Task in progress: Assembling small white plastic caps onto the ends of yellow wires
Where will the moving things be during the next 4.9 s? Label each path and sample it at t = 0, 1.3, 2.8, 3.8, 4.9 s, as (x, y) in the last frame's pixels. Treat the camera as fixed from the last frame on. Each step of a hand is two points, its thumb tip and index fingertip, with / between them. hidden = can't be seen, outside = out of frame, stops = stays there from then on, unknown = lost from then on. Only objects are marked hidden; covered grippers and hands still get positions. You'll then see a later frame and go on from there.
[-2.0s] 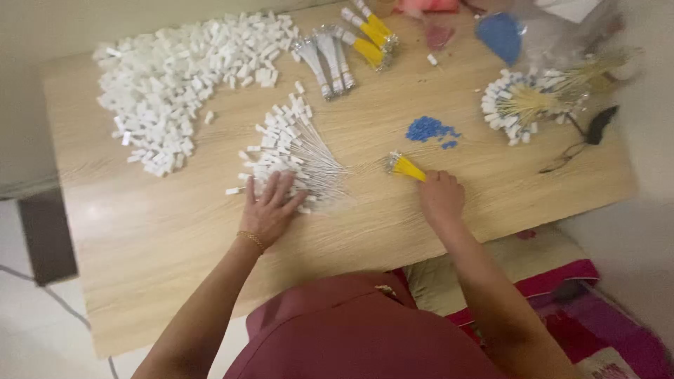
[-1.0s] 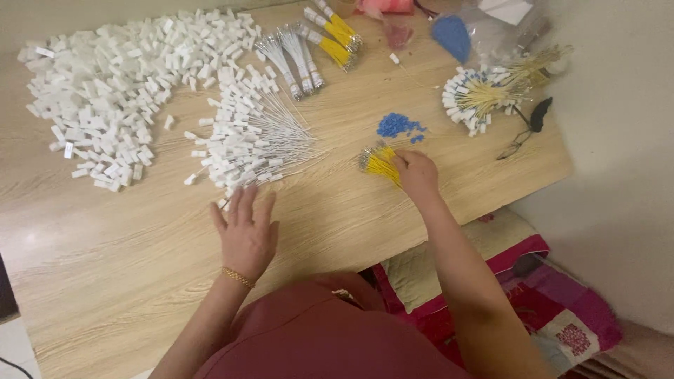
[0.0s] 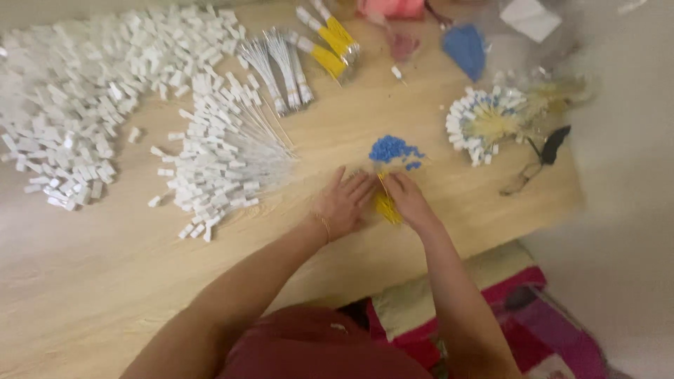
small bunch of yellow wires: hidden (315, 225) (283, 276) (261, 278) (259, 312)
white plastic cap with wire: hidden (294, 219) (249, 268) (210, 253) (232, 298)
left hand: (362, 223)/(374, 187) (290, 229)/(295, 219) (244, 277)/(245, 270) (216, 258)/(213, 254) (229, 310)/(220, 280)
right hand: (382, 174)/(384, 175) (296, 225)/(309, 240) (257, 270)/(267, 269) (234, 279)/(243, 279) (242, 319)/(244, 315)

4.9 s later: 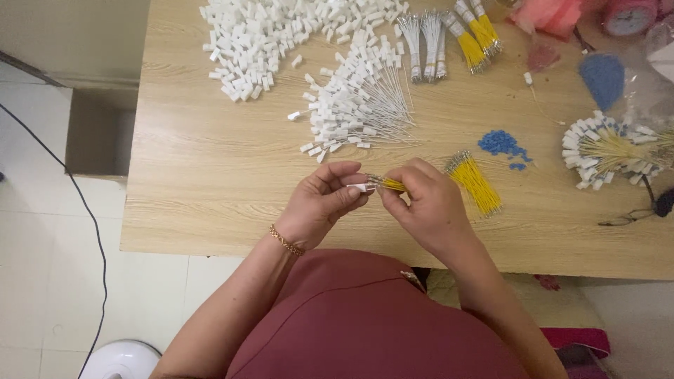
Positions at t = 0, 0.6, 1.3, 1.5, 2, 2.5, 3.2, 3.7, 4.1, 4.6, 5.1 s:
small bunch of yellow wires: (398, 186) (395, 187) (382, 193) (376, 184) (416, 154) (390, 180) (373, 183) (373, 184) (383, 182) stops
white plastic cap with wire: (358, 187) (363, 186) (358, 192) (354, 186) (328, 181) stops
white plastic cap with wire: (306, 147) (306, 147) (306, 147) (306, 147) (306, 147) (313, 146) (349, 185) (352, 191) (355, 190) (348, 181) (351, 183)
left hand: (359, 190)/(357, 167) (362, 191)/(360, 170) (360, 197)/(357, 180) (355, 193)/(353, 176) (316, 169)/(316, 163) (314, 155)/(315, 147) (350, 187)/(352, 174) (352, 183)/(353, 181) (357, 183)/(357, 182) (341, 172)/(348, 165) (344, 177)/(350, 161)
right hand: (381, 189)/(386, 185) (376, 191)/(381, 187) (369, 198)/(371, 194) (367, 184)/(371, 190) (409, 153)/(407, 160) (378, 160)/(377, 168) (361, 183)/(362, 191) (365, 188)/(367, 197) (361, 183)/(368, 189) (369, 180)/(371, 188) (367, 183)/(373, 188)

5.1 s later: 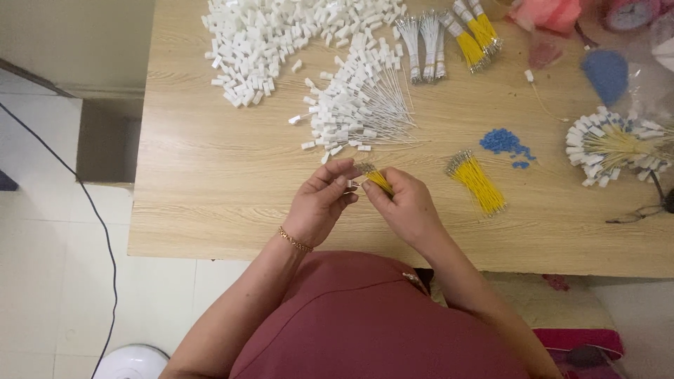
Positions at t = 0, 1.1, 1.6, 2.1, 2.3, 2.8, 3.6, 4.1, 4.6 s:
small bunch of yellow wires: (381, 183) (369, 183) (455, 148) (417, 165) (410, 167) (396, 175) (400, 174) (393, 178) (388, 176)
white plastic cap with wire: (350, 184) (350, 187) (323, 184) (322, 196) stops
white plastic cap with wire: (295, 119) (295, 119) (295, 119) (291, 119) (287, 114) (354, 169) (351, 171) (362, 174) (359, 177)
left hand: (345, 178)/(350, 163) (354, 186)/(352, 179) (331, 184)/(331, 177) (296, 122)/(294, 115) (297, 115)/(296, 106) (361, 170)/(365, 160) (358, 173)/(361, 163) (355, 166)/(361, 169) (354, 165)/(357, 170)
right hand: (367, 184)/(373, 188) (365, 188)/(367, 188) (453, 137)/(438, 138) (404, 151)/(404, 155) (397, 150)/(400, 154) (373, 174)/(375, 179) (382, 175)/(385, 179) (378, 179)/(383, 174) (374, 179)/(377, 182)

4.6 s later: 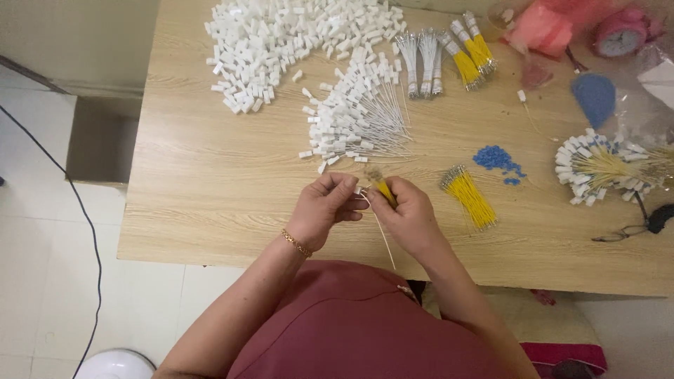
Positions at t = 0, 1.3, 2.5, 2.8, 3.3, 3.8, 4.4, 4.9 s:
small bunch of yellow wires: (385, 191) (414, 156) (386, 176) (395, 181) (396, 179) (398, 178) (391, 180) (382, 181)
white plastic cap with wire: (357, 191) (323, 191) hidden hidden hidden hidden hidden hidden
white plastic cap with wire: hidden (306, 106) (351, 166) (356, 173) (355, 173) (356, 175) (363, 181) (362, 184)
left hand: (352, 178)/(355, 183) (300, 112)/(304, 100) (355, 171)/(358, 169) (360, 179)/(360, 180) (359, 179)/(359, 182) (351, 173)/(357, 166) (361, 182)/(362, 173) (360, 186)/(360, 177)
right hand: (372, 193)/(374, 196) (409, 154)/(404, 162) (373, 180)/(370, 181) (371, 182)/(372, 177) (372, 185)/(379, 185) (382, 180)/(389, 193) (375, 182)/(381, 196) (374, 188)/(375, 193)

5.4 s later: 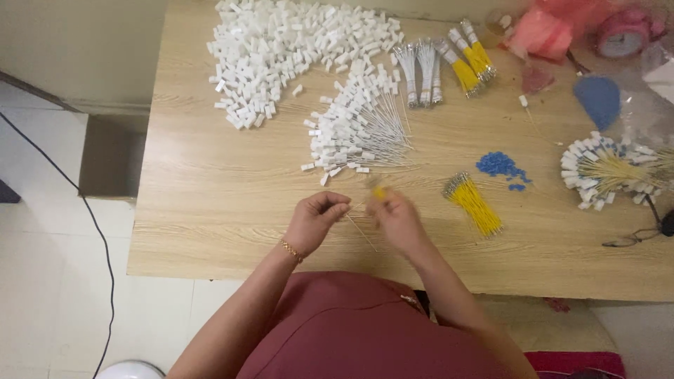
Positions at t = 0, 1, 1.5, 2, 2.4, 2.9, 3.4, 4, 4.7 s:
small bunch of yellow wires: (380, 196) (418, 194) (421, 194) (399, 194) (401, 202) (402, 199) (392, 200) (382, 206) (429, 179)
white plastic cap with wire: (362, 169) (374, 176) (374, 178) (361, 194) (364, 201) (362, 199) (364, 203) (362, 208) (331, 214)
left hand: (346, 207)/(347, 200) (364, 179)/(360, 177) (373, 184)/(372, 178) (356, 189)/(365, 184) (356, 196)/(364, 192) (355, 193)/(362, 190) (358, 195)/(364, 193) (355, 204)/(360, 202) (335, 214)/(335, 211)
right hand: (373, 199)/(370, 208) (402, 184)/(405, 197) (404, 189)/(406, 192) (381, 195)/(388, 196) (384, 205)/(392, 207) (385, 207)/(391, 205) (375, 206)/(382, 206) (369, 209)/(375, 209) (422, 177)/(421, 189)

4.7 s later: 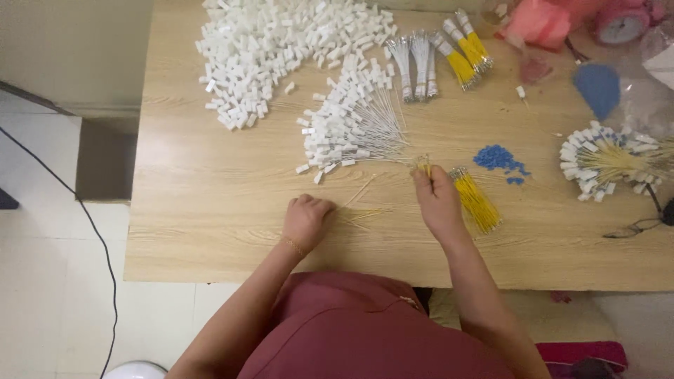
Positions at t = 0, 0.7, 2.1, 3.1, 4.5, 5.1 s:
small bunch of yellow wires: (428, 175) (426, 198) (387, 192) (391, 195) (426, 181) (406, 183)
white plastic cap with wire: hidden (364, 145) (350, 192) (349, 198) (325, 201) (334, 211)
left hand: (334, 212)/(333, 210) (366, 156)/(366, 155) (355, 189)/(358, 185) (344, 181)/(354, 182) (336, 204)/(333, 201) (349, 169)/(348, 162)
right hand: (420, 173)/(419, 186) (415, 183)/(415, 191) (371, 196)/(375, 201) (371, 199)/(379, 198) (431, 172)/(415, 184) (392, 179)/(394, 184)

